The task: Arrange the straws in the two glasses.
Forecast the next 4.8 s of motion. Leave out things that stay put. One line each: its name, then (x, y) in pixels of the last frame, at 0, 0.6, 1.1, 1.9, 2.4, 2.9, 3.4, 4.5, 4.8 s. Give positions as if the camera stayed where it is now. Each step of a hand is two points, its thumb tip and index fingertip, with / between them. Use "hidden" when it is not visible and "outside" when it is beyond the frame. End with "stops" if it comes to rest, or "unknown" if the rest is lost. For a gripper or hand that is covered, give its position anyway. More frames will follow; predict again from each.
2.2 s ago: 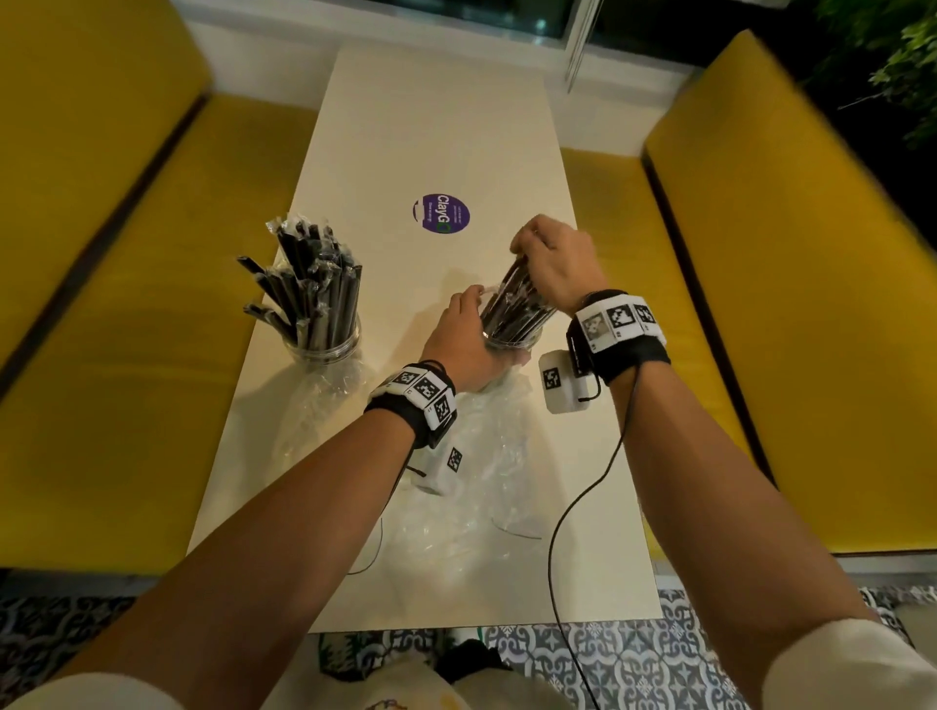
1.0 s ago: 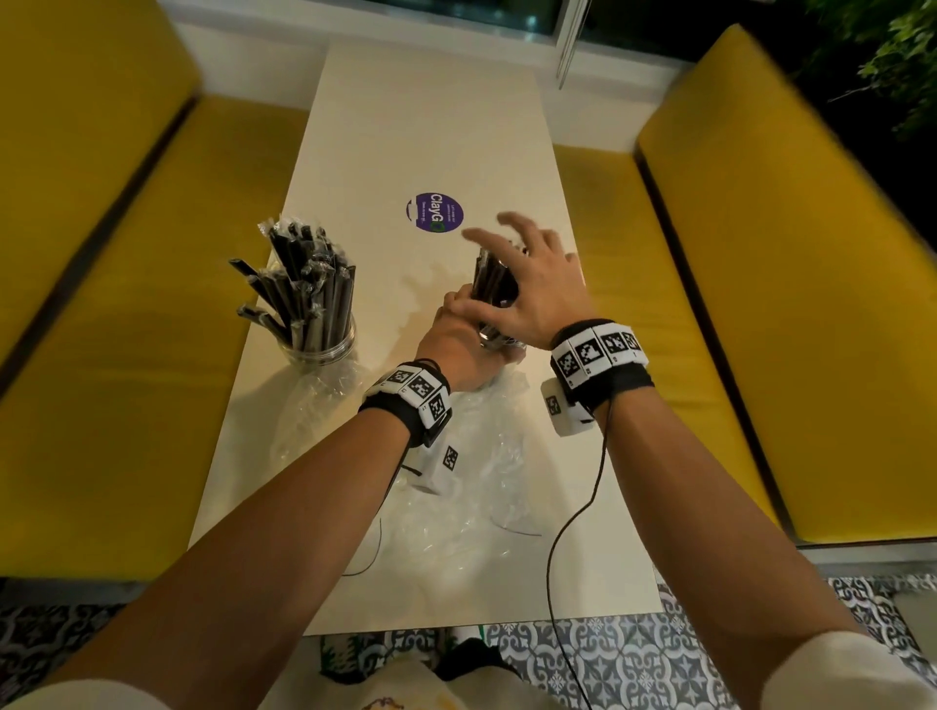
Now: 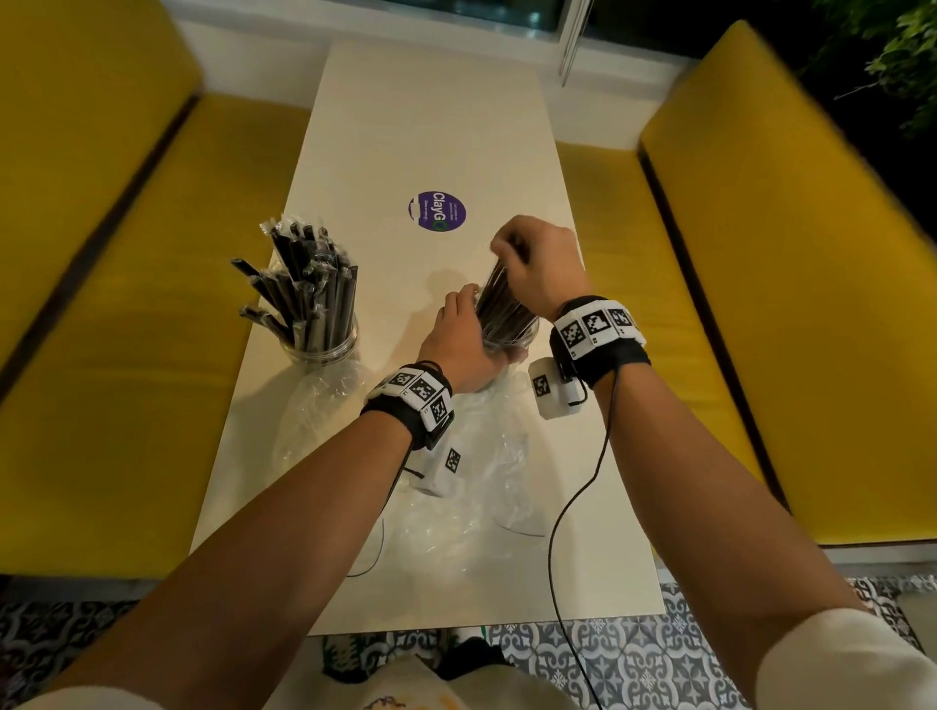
bunch of wrapped black straws: (307, 293) (307, 293) (307, 293) (282, 290) (286, 292) (295, 289) (301, 302) (315, 300) (306, 295)
left hand: (523, 351)/(475, 292) (523, 350)/(474, 293) (532, 347)/(455, 275) (302, 344)/(242, 341) (357, 344)/(309, 299) (352, 343)/(296, 317) (347, 340)/(284, 306) (350, 339)/(278, 302) (350, 340)/(286, 310)
right hand: (500, 242)/(498, 251) (516, 233)/(511, 211) (492, 274)/(492, 241) (279, 334)/(297, 288) (288, 281)/(314, 255) (303, 253)/(315, 238) (259, 260)/(270, 244) (279, 210)/(274, 203) (300, 286)/(294, 217)

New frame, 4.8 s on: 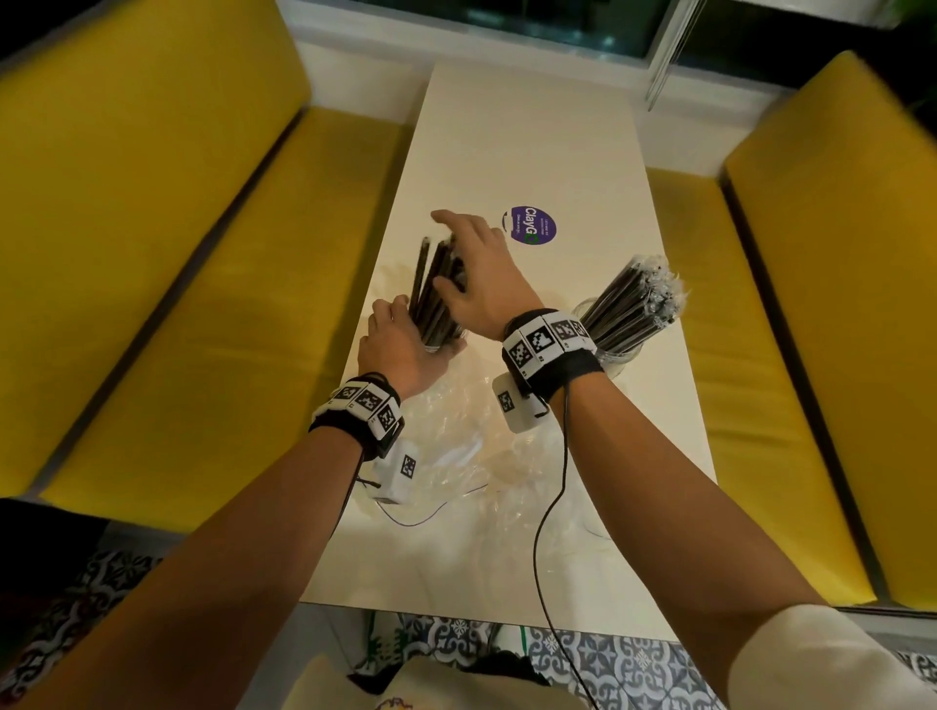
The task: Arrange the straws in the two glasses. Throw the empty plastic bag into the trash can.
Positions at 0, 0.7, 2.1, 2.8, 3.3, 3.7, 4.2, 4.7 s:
clear plastic bag: (488, 463) (488, 463) (488, 463) (488, 463) (488, 463) (488, 463) (488, 463) (507, 466)
left hand: (462, 339)/(403, 305) (461, 339)/(403, 300) (462, 340)/(401, 299) (463, 341)/(402, 301) (461, 335)/(407, 286) (463, 345)/(405, 290) (424, 307)/(392, 279) (491, 468)/(470, 420)
right hand: (436, 284)/(438, 222) (449, 237)/(453, 240) (420, 239)/(426, 193) (439, 260)/(440, 263) (418, 267)/(413, 245) (435, 255)/(433, 239) (514, 243)/(494, 236) (527, 484)/(544, 447)

